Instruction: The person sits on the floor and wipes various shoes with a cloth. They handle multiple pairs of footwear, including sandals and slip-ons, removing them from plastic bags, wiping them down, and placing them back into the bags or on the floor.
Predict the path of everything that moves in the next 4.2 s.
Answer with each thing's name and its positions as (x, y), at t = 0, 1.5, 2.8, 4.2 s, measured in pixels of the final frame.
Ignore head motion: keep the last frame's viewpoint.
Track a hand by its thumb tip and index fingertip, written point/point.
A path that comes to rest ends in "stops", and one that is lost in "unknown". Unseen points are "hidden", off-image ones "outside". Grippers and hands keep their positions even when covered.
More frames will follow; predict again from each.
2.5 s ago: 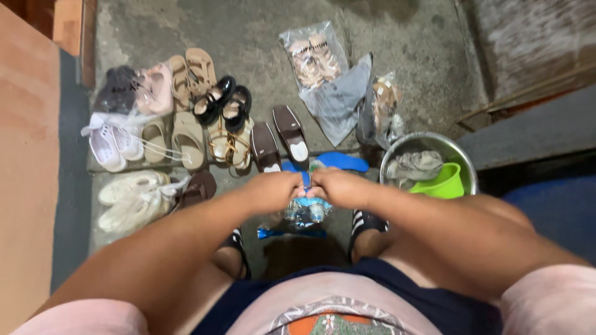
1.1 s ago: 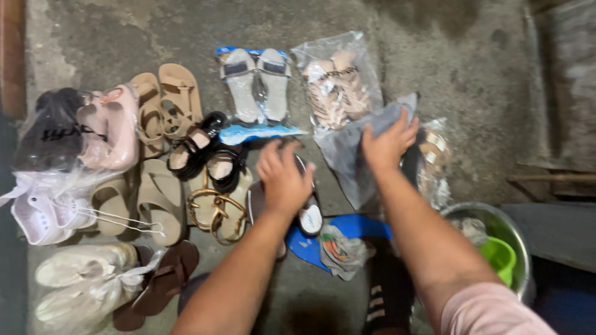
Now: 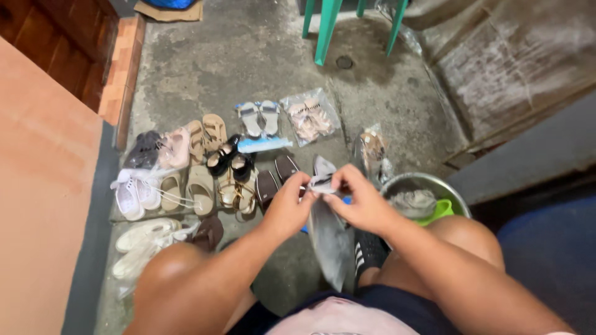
frosted plastic zip bag: (331, 233) (277, 181) (302, 191) (281, 229)
left hand: (318, 191)/(310, 180) (243, 153)/(240, 157) (269, 187)/(265, 181) (301, 194)/(299, 192)
right hand: (330, 194)/(337, 184) (332, 163)/(332, 159) (333, 155)/(332, 157) (308, 227)/(297, 220)

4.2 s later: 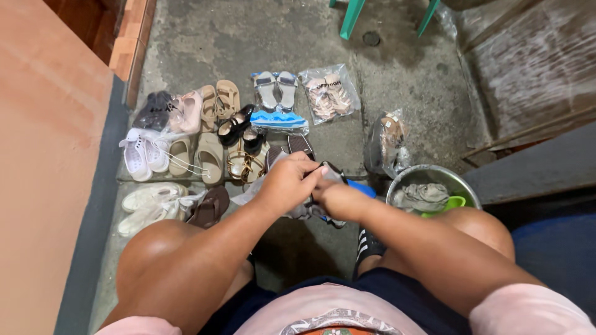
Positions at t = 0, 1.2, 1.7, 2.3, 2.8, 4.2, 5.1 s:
frosted plastic zip bag: (298, 205) (387, 122) (353, 119) stops
black slip-on shoe with red sole: hidden (401, 119) (369, 158) (295, 185) (290, 179) (325, 186) (314, 172)
black slip-on shoe with red sole: hidden (412, 116) (381, 159) (338, 190) (355, 174) stops
grey printed wiping cloth: (328, 219) (328, 219) (328, 219) (328, 219) (330, 182) (380, 131) (351, 121)
left hand: (324, 171)/(321, 169) (376, 91)/(371, 91) (333, 143)/(342, 178) (300, 186)/(298, 185) (282, 161)/(297, 177) (320, 146)/(343, 173) (311, 164)/(316, 167)
right hand: (324, 206)/(313, 198) (421, 139)/(424, 117) (384, 179)/(382, 164) (348, 209)/(347, 197) (331, 212)/(330, 201) (358, 138)/(362, 115) (336, 118)/(343, 120)

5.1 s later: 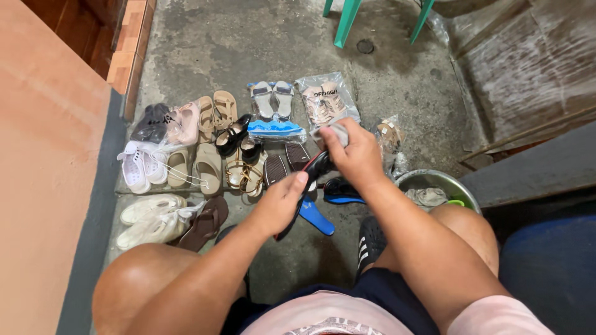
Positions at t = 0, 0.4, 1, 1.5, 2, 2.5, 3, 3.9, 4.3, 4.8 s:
black slip-on shoe with red sole: (305, 184) (274, 165) (266, 147) (277, 151) (277, 136) (296, 139) (316, 171) (295, 134) (313, 125) (310, 149)
grey printed wiping cloth: (335, 136) (265, 178) (283, 184) (297, 176) (282, 177) (306, 159) (345, 154) (306, 169) (316, 168) (327, 147)
left hand: (301, 177)/(307, 179) (254, 145)/(285, 161) (239, 138)/(278, 154) (256, 146)/(276, 144) (268, 144)/(290, 149) (299, 153)/(293, 148) (318, 186)/(299, 160) (295, 149)/(311, 150) (277, 145)/(305, 147) (284, 147)/(311, 151)
right hand: (324, 131)/(331, 132) (278, 196)/(273, 175) (295, 217)/(273, 197) (288, 191)/(300, 161) (294, 195)/(289, 167) (303, 188)/(302, 162) (337, 128)/(338, 139) (296, 192)/(290, 159) (303, 184)/(301, 154) (323, 152)/(313, 134)

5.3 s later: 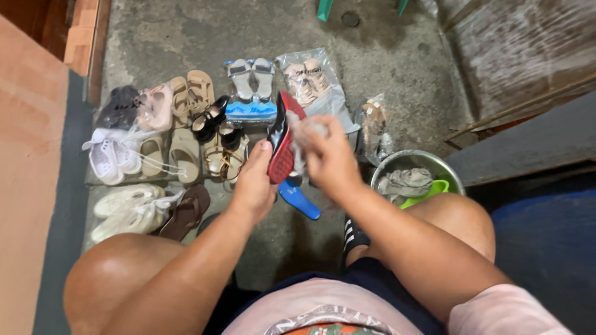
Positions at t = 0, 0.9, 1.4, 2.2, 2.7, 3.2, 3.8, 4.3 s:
black slip-on shoe with red sole: (284, 138) (291, 133) (280, 172) (283, 191) (282, 188) (281, 186) (277, 180) (287, 185)
grey printed wiping cloth: (302, 140) (303, 142) (298, 136) (286, 131) (316, 126) (296, 145) (293, 157) (305, 134)
left hand: (262, 145)/(280, 142) (292, 151)/(290, 142) (286, 145)/(282, 142) (283, 151)/(291, 136) (275, 154)/(287, 137) (276, 150)/(286, 129) (272, 150)/(278, 129) (277, 154)/(285, 134)
right hand: (307, 155)/(286, 133) (307, 138)/(303, 127) (296, 163)/(292, 140) (294, 158)/(285, 145) (302, 140)/(296, 120) (297, 163)/(289, 133) (297, 176)/(291, 155) (306, 144)/(305, 124)

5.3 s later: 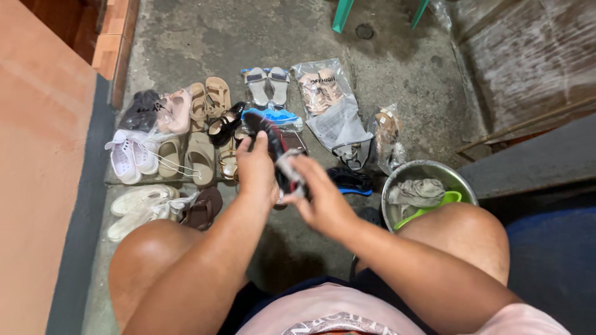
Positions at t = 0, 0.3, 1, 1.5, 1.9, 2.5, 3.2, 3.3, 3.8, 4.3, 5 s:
black slip-on shoe with red sole: (276, 149) (296, 158) (299, 179) (321, 173) (319, 145) (312, 150) (332, 137) stops
black slip-on shoe with red sole: (350, 180) (350, 180) (350, 180) (350, 180) (350, 180) (350, 180) (341, 142) (343, 134) (328, 107) (286, 106) (306, 116)
grey printed wiping cloth: (292, 173) (332, 158) (323, 170) (343, 234) (359, 196) (360, 200) (377, 140) (375, 125) (343, 150) (313, 146) (293, 159)
left hand: (262, 131)/(262, 132) (314, 164)/(303, 149) (286, 146)/(296, 129) (328, 161)/(325, 158) (323, 179)/(326, 179) (324, 181)/(323, 171) (322, 168)/(318, 146) (331, 166)/(331, 134) (292, 135)/(326, 139) (260, 127)/(297, 126) (258, 140)/(298, 121)
right hand: (289, 197)/(297, 160) (328, 152)/(331, 138) (316, 172)/(312, 148) (339, 212)/(343, 213) (360, 198)/(365, 198) (361, 209)/(365, 206) (380, 136)/(385, 123) (371, 134)/(376, 112) (327, 157)/(327, 133) (323, 172)/(316, 150) (302, 194)/(288, 169)

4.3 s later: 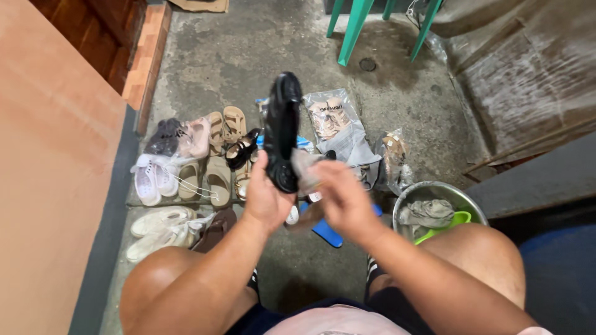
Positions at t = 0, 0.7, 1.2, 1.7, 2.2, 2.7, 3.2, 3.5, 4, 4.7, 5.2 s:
black slip-on shoe with red sole: (282, 132) (300, 142) (318, 170) (325, 175) (305, 173) (273, 164) (272, 151) (260, 146) (303, 164) (307, 174) (293, 158)
grey printed wiping cloth: (307, 169) (289, 181) (343, 139) (343, 152) (348, 151) (323, 186) (323, 175) (289, 178) (314, 160) (356, 138) (327, 232)
left hand: (259, 152)/(293, 151) (257, 164)/(293, 147) (313, 178)/(318, 159) (309, 175)/(319, 166) (283, 155)/(309, 175) (294, 156)/(292, 136) (251, 138)/(284, 149) (247, 143)/(295, 154) (279, 155)/(307, 156) (297, 154)/(315, 173) (274, 145)/(304, 159)
right hand: (317, 193)/(310, 173) (298, 214)/(284, 191) (337, 157)/(343, 129) (379, 133)/(361, 123) (345, 148)/(344, 136) (317, 163)/(306, 171) (326, 159)/(320, 154) (295, 202)/(280, 181) (308, 167)/(315, 149) (364, 132)/(362, 117) (317, 182)/(305, 168)

